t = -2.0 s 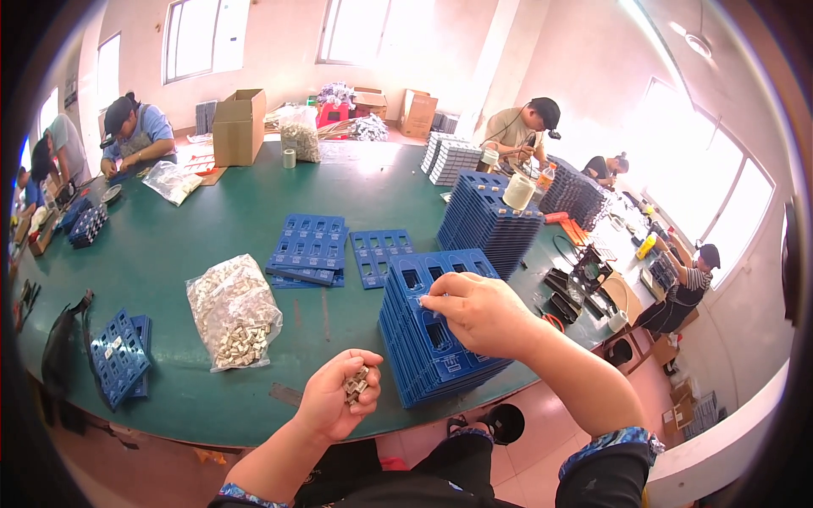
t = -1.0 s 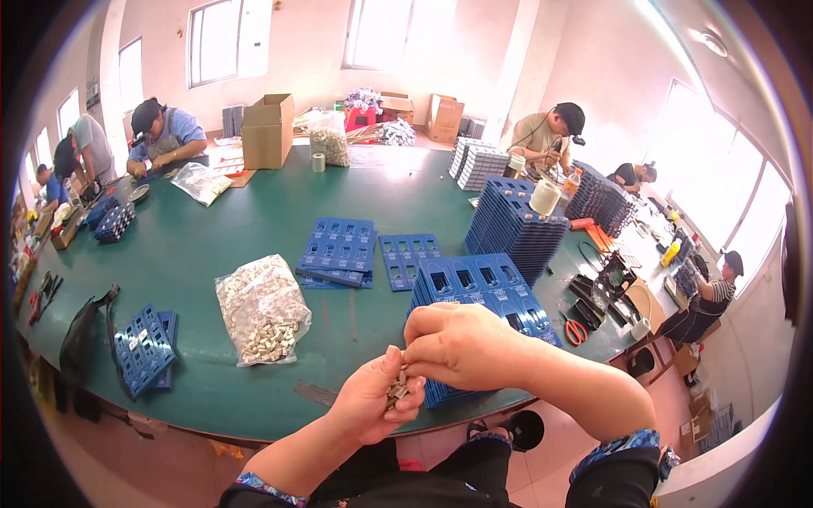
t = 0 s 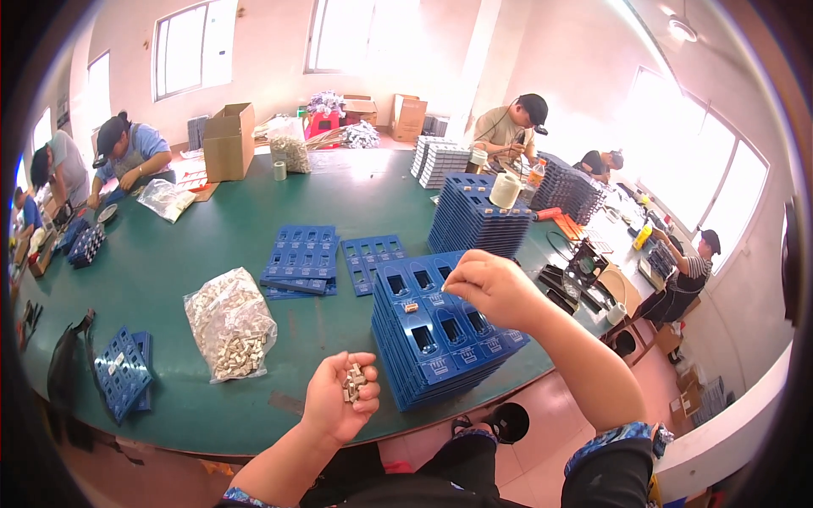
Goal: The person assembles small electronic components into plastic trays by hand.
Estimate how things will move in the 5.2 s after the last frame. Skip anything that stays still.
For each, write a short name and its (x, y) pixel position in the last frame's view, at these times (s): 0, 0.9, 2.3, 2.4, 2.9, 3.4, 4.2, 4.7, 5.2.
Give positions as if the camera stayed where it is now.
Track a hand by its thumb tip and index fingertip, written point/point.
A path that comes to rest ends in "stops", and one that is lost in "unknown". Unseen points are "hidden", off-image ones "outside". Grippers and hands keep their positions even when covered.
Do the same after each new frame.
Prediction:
handful of small white connectors: (353, 381) (350, 399) (349, 404) (351, 405) (369, 427) (374, 431) (374, 423) (368, 423) (367, 424)
small white connector: hidden hidden hidden hidden hidden (390, 393) (440, 358) (440, 364) (435, 366)
left hand: (353, 359)/(369, 358) (357, 380)/(362, 372) (339, 374)/(359, 374) (341, 374)/(366, 377) (359, 382)/(391, 408) (376, 391)/(390, 402) (381, 389)/(405, 379) (375, 389)/(397, 380) (374, 390)/(396, 383)
right hand: (450, 289)/(449, 289) (448, 305)/(441, 298) (446, 340)/(436, 324) (437, 355)/(426, 340) (396, 412)/(384, 406) (400, 404)/(399, 391) (450, 361)/(450, 357) (449, 367)/(450, 360) (444, 369)/(445, 362)

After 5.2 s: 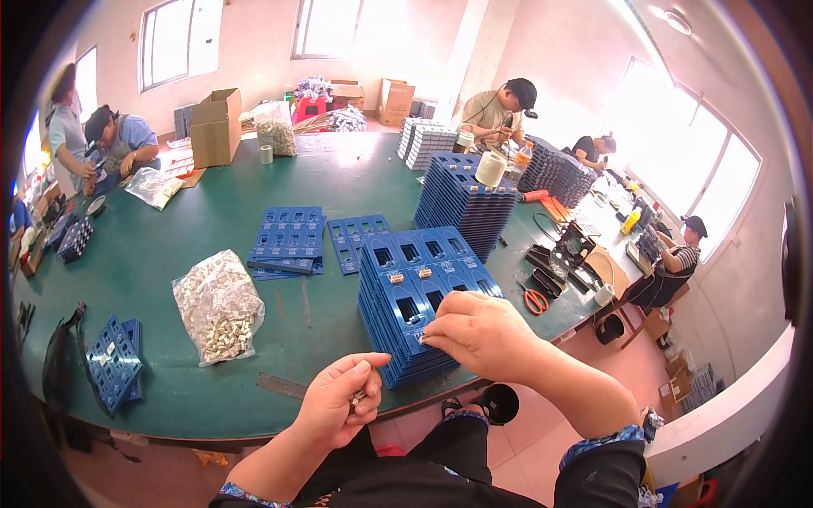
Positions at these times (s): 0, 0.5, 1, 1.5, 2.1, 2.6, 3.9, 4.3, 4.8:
handful of small white connectors: (356, 400) (351, 399) (349, 395) (368, 418) (364, 415) (345, 382) (332, 380) (329, 381) (362, 400)
small white connector: hidden hidden hidden hidden hidden (454, 263) (441, 271) (440, 271) (450, 269)
left hand: (363, 365)/(384, 358) (358, 363)/(375, 365) (350, 361)/(375, 368) (352, 365)/(395, 385) (362, 372)/(385, 388) (341, 362)/(350, 359) (331, 358)/(340, 358) (324, 355)/(339, 358) (339, 347)/(380, 378)
right hand: (432, 342)/(433, 335) (436, 346)/(428, 336) (445, 356)/(425, 339) (380, 397)/(384, 392) (399, 393)/(398, 382) (463, 263)/(464, 262) (462, 279)/(447, 271) (467, 281)/(444, 274) (387, 377)/(366, 370)

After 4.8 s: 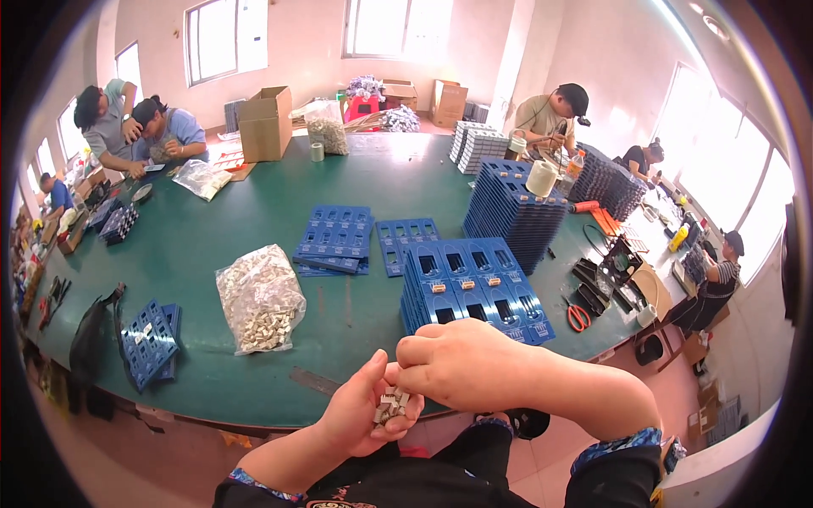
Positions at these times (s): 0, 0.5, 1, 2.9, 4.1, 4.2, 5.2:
handful of small white connectors: (391, 404) (387, 402) (402, 412) (384, 406) (437, 456) (436, 456) (429, 442)
small white connector: hidden (403, 374) hidden (508, 279) (518, 276) stops
small white connector: hidden hidden hidden hidden (461, 428) (462, 428) (502, 361)
left hand: (375, 350)/(412, 384) (386, 363)/(409, 381) (405, 375)/(423, 397) (391, 379)/(411, 365) (451, 424)/(459, 442) (451, 425)/(459, 442) (445, 418)/(453, 426)
right hand: (418, 385)/(398, 375) (420, 380)/(417, 370) (437, 390)/(432, 383) (531, 291)/(515, 281) (465, 437)/(464, 426) (465, 437)/(464, 426) (506, 372)/(507, 367)

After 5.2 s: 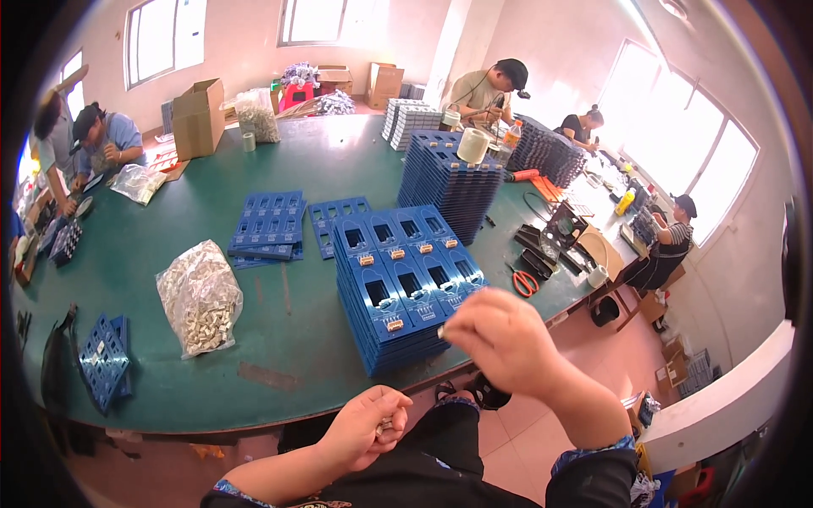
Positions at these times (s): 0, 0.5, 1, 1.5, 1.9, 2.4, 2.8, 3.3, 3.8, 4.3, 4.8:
handful of small white connectors: (384, 425) (374, 422) (370, 424) (365, 421) (363, 421) (378, 427) (386, 434) (389, 428) (387, 416) stops
small white connector: (442, 331) (427, 313) stops
small white connector: hidden hidden hidden hidden hidden hidden (390, 414) (408, 391) (473, 309) (458, 301) (458, 302)
left hand: (396, 398)/(405, 406) (382, 396)/(394, 403) (378, 396)/(390, 403) (371, 393)/(384, 402) (366, 392)/(382, 402) (363, 380)/(402, 403) (374, 381)/(413, 409) (398, 394)/(409, 405) (398, 400)/(409, 398) (395, 403)/(404, 400) (392, 403)/(402, 399)
right hand: (449, 343)/(450, 338) (437, 316)/(439, 311) (437, 317)/(440, 312) (447, 331)/(433, 317) (449, 331)/(435, 316) (409, 414)/(397, 402) (404, 420)/(399, 412) (417, 405)/(411, 394) (475, 321)/(475, 315) (466, 304)/(468, 301) (467, 306)/(467, 301)

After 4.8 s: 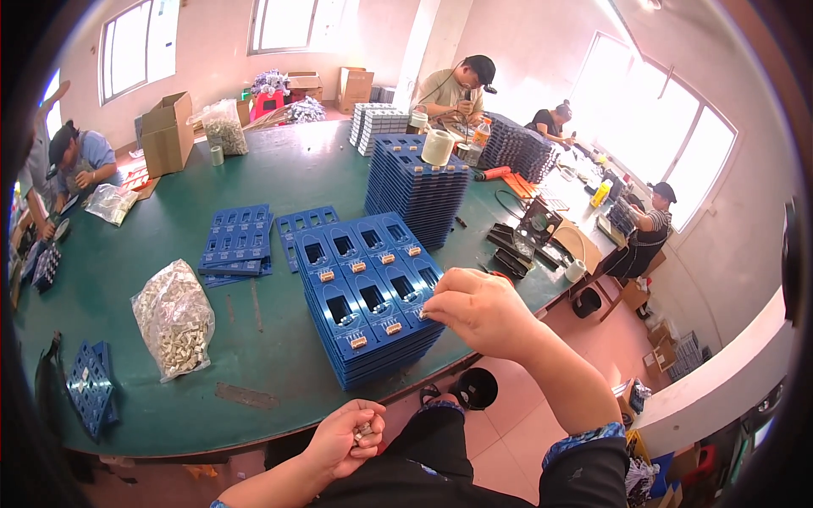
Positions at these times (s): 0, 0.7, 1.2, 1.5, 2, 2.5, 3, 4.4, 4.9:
handful of small white connectors: (362, 432) (359, 432) (377, 451) (375, 449) (376, 444) (373, 442) (369, 440) (368, 450) (373, 446)
small white connector: hidden hidden hidden (383, 421) (439, 371) (449, 300) stops
left hand: (369, 416)/(378, 411) (360, 406)/(377, 411) (362, 395)/(403, 422) (365, 396)/(402, 427) (381, 410)/(404, 430) unknown
right hand: (434, 316)/(434, 311) (443, 340)/(429, 321) (397, 439)/(387, 431) (397, 428)/(392, 422) (444, 371)/(442, 365) (457, 299)/(459, 297) (457, 306)/(457, 299) (395, 439)/(374, 437) (397, 426)/(395, 418)

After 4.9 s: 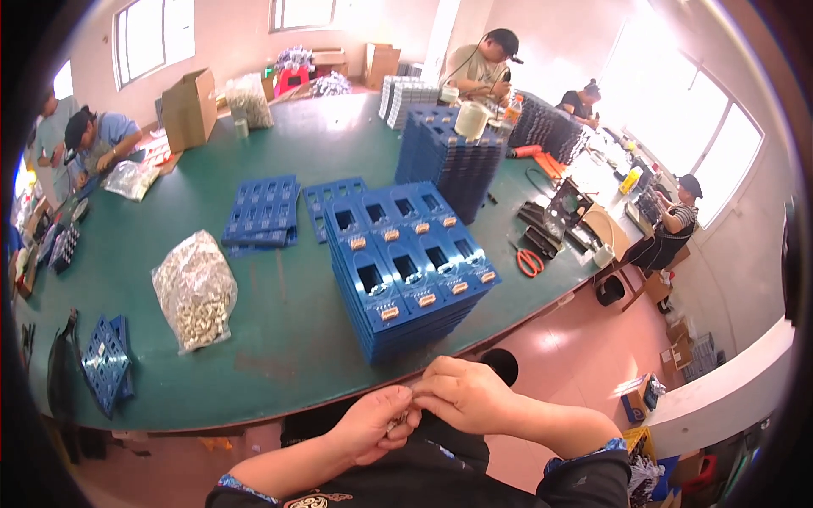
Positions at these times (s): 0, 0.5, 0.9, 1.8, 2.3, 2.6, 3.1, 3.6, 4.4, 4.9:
handful of small white connectors: (395, 423) (378, 405) (356, 413) (327, 403) (279, 278) hidden hidden hidden hidden hidden
blue circuit board panel: (333, 203) (333, 203) (333, 203) (333, 203) (333, 203) (333, 203) (339, 208) (345, 203) (296, 117) (428, 178)
left hand: (404, 390)/(412, 410) (380, 379)/(390, 393) (345, 381)/(362, 393) (317, 376)/(335, 382) (275, 251)/(283, 251) (315, 229)/(314, 241) (310, 256)/(311, 256) (321, 230)/(312, 233) (238, 170)/(232, 181) (345, 248)/(331, 260)
right hand: (422, 403)/(421, 395) (445, 391)/(446, 385) (404, 425)/(393, 414) (339, 424)/(324, 412) (395, 445)/(384, 438) (426, 432)/(418, 424) (427, 426)/(421, 420) (433, 426)/(425, 419) (507, 406)/(499, 397) (490, 234)/(476, 211)

